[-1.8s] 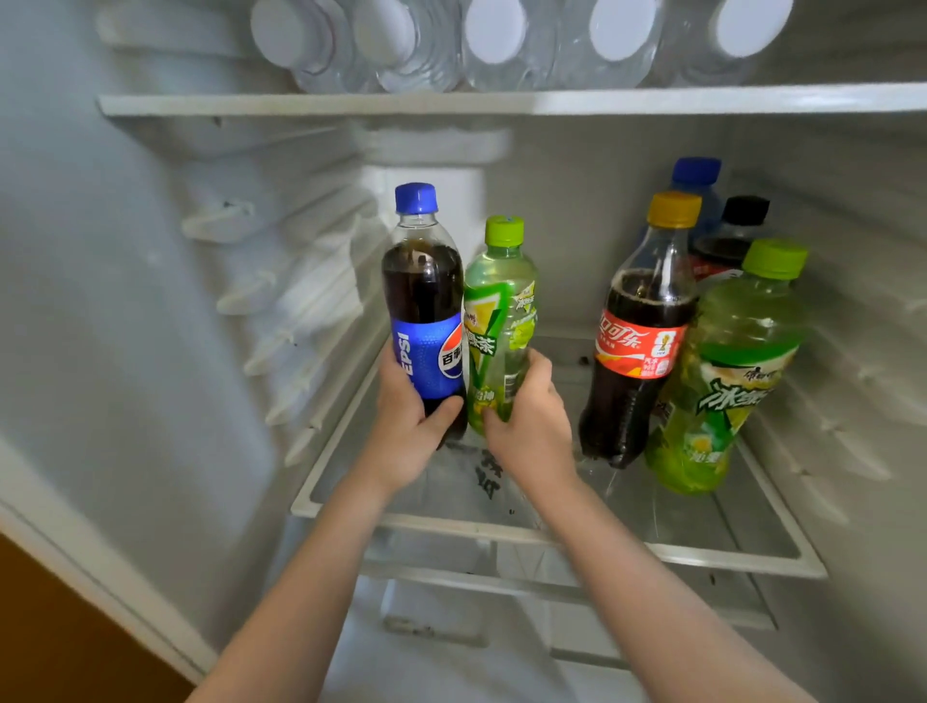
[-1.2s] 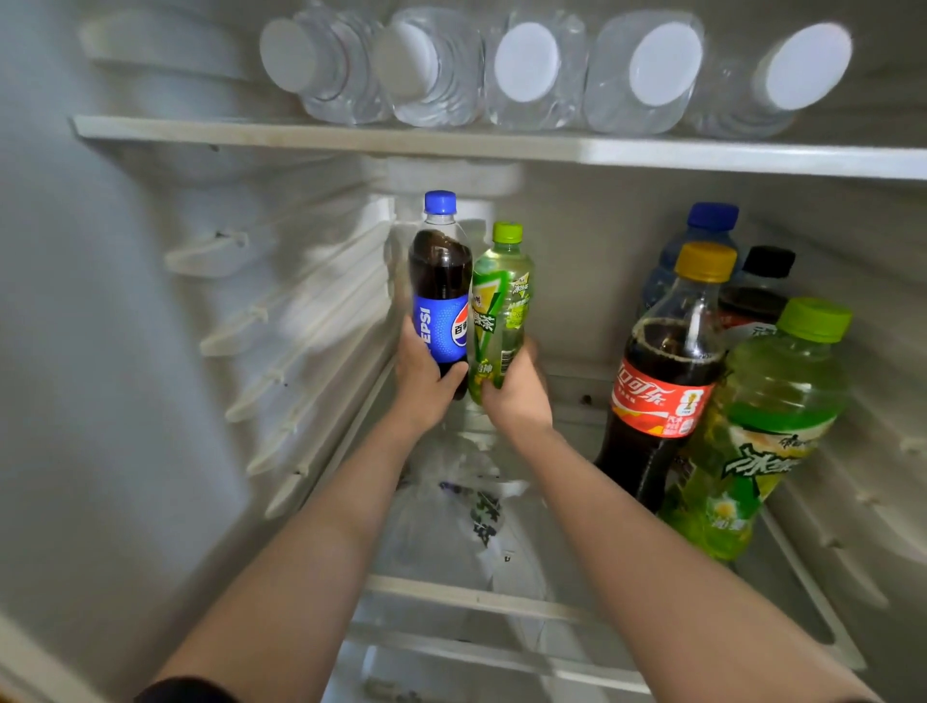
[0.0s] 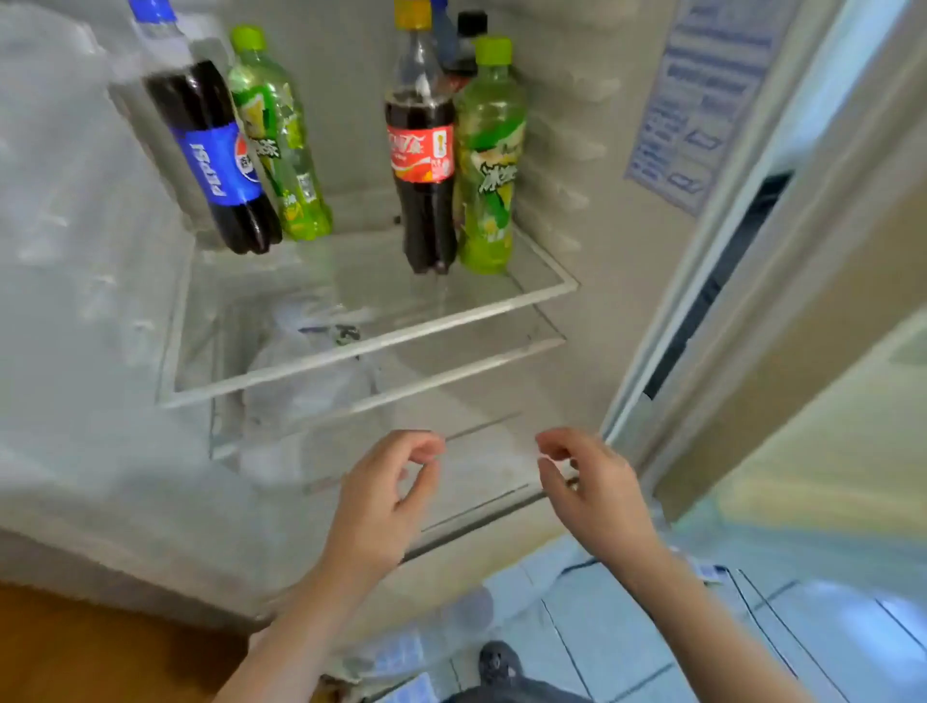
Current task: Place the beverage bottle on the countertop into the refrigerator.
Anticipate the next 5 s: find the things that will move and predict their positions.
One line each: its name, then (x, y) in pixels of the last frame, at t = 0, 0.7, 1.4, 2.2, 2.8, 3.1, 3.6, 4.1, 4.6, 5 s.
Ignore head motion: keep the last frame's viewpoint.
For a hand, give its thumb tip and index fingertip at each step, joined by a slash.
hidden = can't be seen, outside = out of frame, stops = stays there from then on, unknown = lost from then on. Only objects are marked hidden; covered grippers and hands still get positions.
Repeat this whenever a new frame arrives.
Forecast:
left hand: (440, 457)/(449, 449) outside unknown
right hand: (542, 461)/(535, 442) outside unknown

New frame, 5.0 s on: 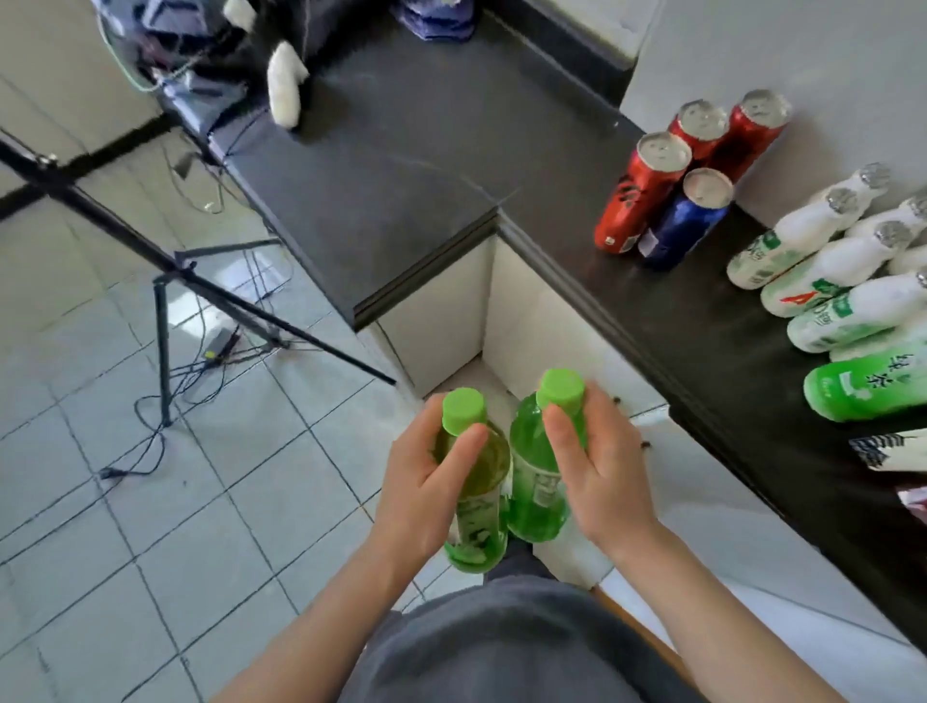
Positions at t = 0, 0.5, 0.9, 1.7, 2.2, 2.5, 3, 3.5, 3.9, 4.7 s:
yellowish tea bottle with green cap: (474, 486) outside outside outside hidden hidden hidden hidden hidden hidden
green tea bottle with green cap: (545, 461) (240, 666) outside outside outside hidden hidden hidden hidden hidden
left hand: (480, 426)/(489, 422) outside outside unknown
right hand: (548, 402)/(537, 403) outside/(130, 666) outside outside unknown

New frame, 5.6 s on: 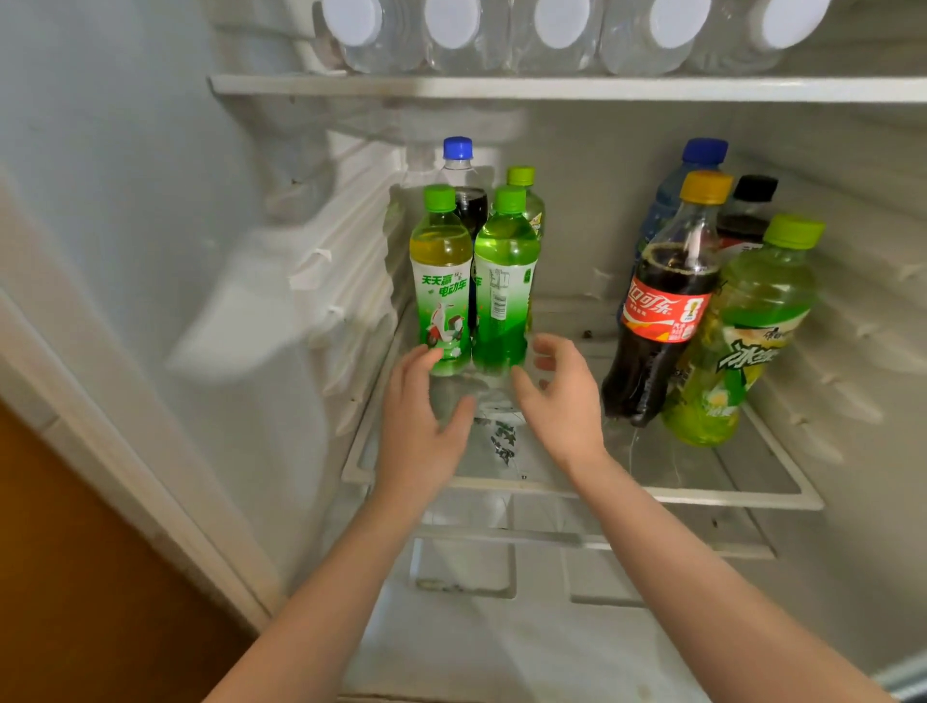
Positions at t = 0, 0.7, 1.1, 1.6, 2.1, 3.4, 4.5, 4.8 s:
left hand: (469, 394)/(443, 350) outside outside outside unknown
right hand: (514, 368)/(535, 336) outside unknown

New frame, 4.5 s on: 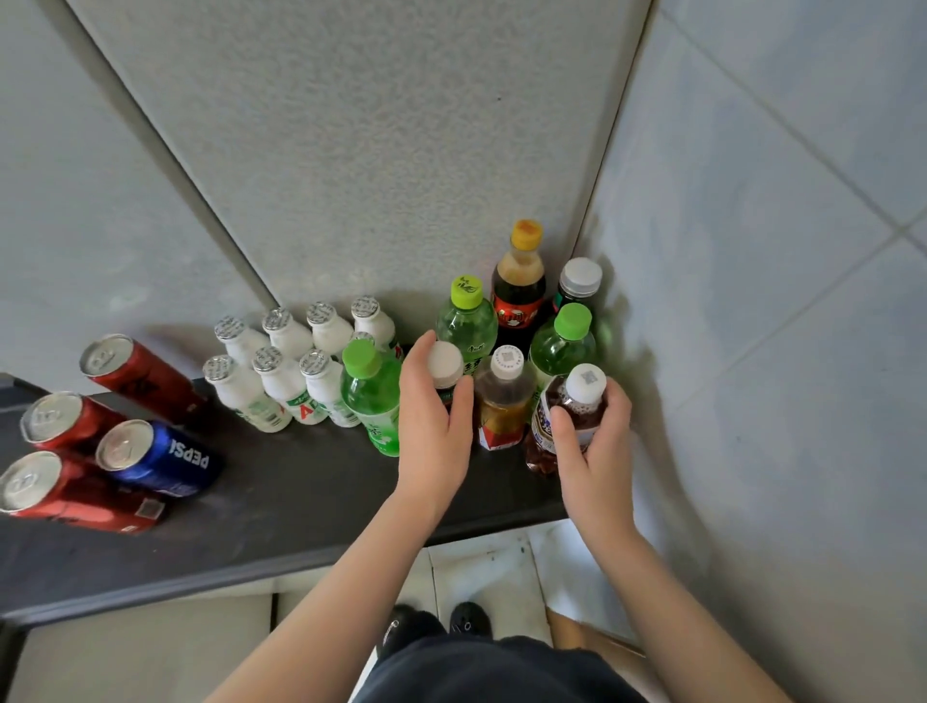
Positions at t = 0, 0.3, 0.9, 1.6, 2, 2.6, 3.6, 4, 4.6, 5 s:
dark square tea bottle with white cap: (445, 388) (447, 410) (285, 654) outside hidden hidden hidden hidden hidden hidden
oolong tea bottle with white cap: (565, 420) (561, 421) (411, 570) outside hidden hidden hidden hidden hidden hidden
left hand: (465, 377)/(430, 331) (469, 397)/(445, 351) (186, 671)/(125, 656) unknown
right hand: (552, 405)/(585, 372) (560, 407)/(581, 370) (369, 547)/(355, 535) unknown

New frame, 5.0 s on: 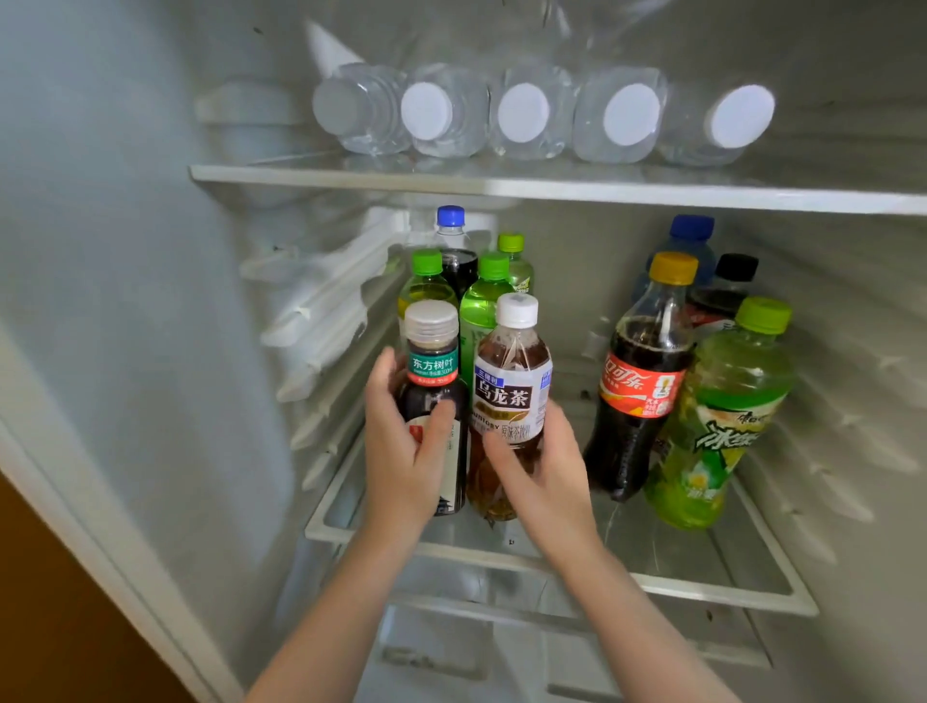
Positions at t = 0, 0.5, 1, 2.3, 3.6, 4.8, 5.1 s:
dark square tea bottle with white cap: (432, 406) (426, 373) (427, 370) hidden hidden hidden hidden
oolong tea bottle with white cap: (510, 406) (493, 371) (491, 363) hidden hidden hidden hidden
left hand: (447, 398)/(396, 341) (452, 399)/(392, 343) (450, 399)/(397, 348) outside unknown
right hand: (486, 434)/(505, 389) (473, 429)/(501, 370) (473, 426)/(499, 400) unknown

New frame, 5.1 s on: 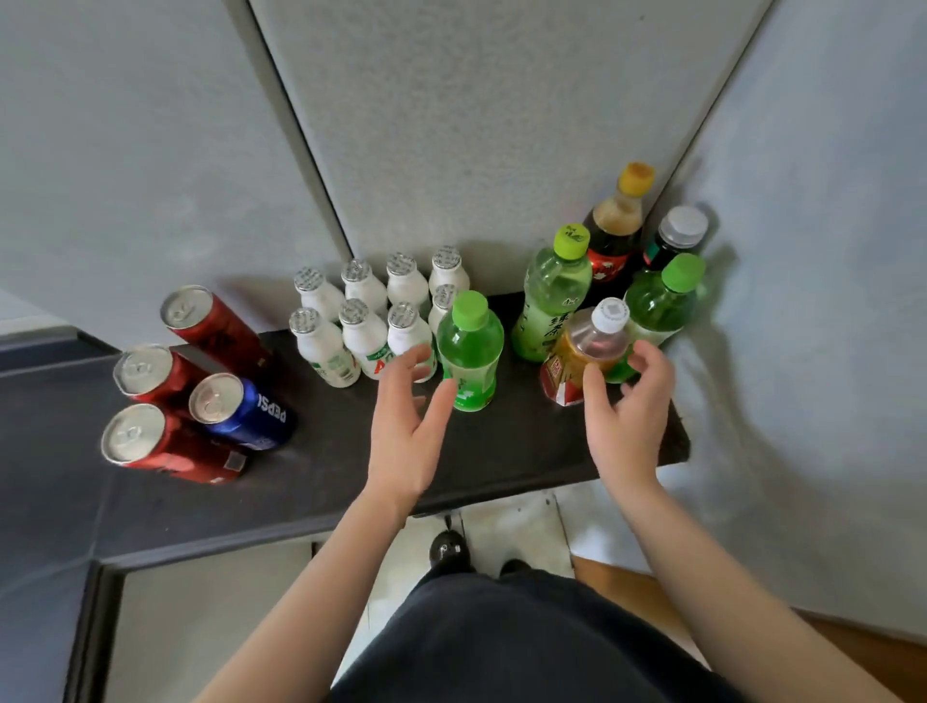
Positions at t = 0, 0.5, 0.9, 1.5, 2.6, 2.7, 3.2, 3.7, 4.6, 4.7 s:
green tea bottle with green cap: (469, 351) (485, 350) (480, 359) (452, 414) outside outside hidden hidden hidden hidden
amber iced tea bottle with red label: (585, 354) (587, 364) (584, 370) (580, 393) outside outside hidden hidden hidden hidden
left hand: (451, 380)/(434, 344) (489, 321)/(479, 288) (487, 329)/(476, 317) (455, 383)/(448, 364) outside outside unknown
right hand: (590, 368)/(628, 343) (591, 340)/(615, 323) (583, 342)/(605, 325) (590, 378)/(601, 353) outside outside unknown

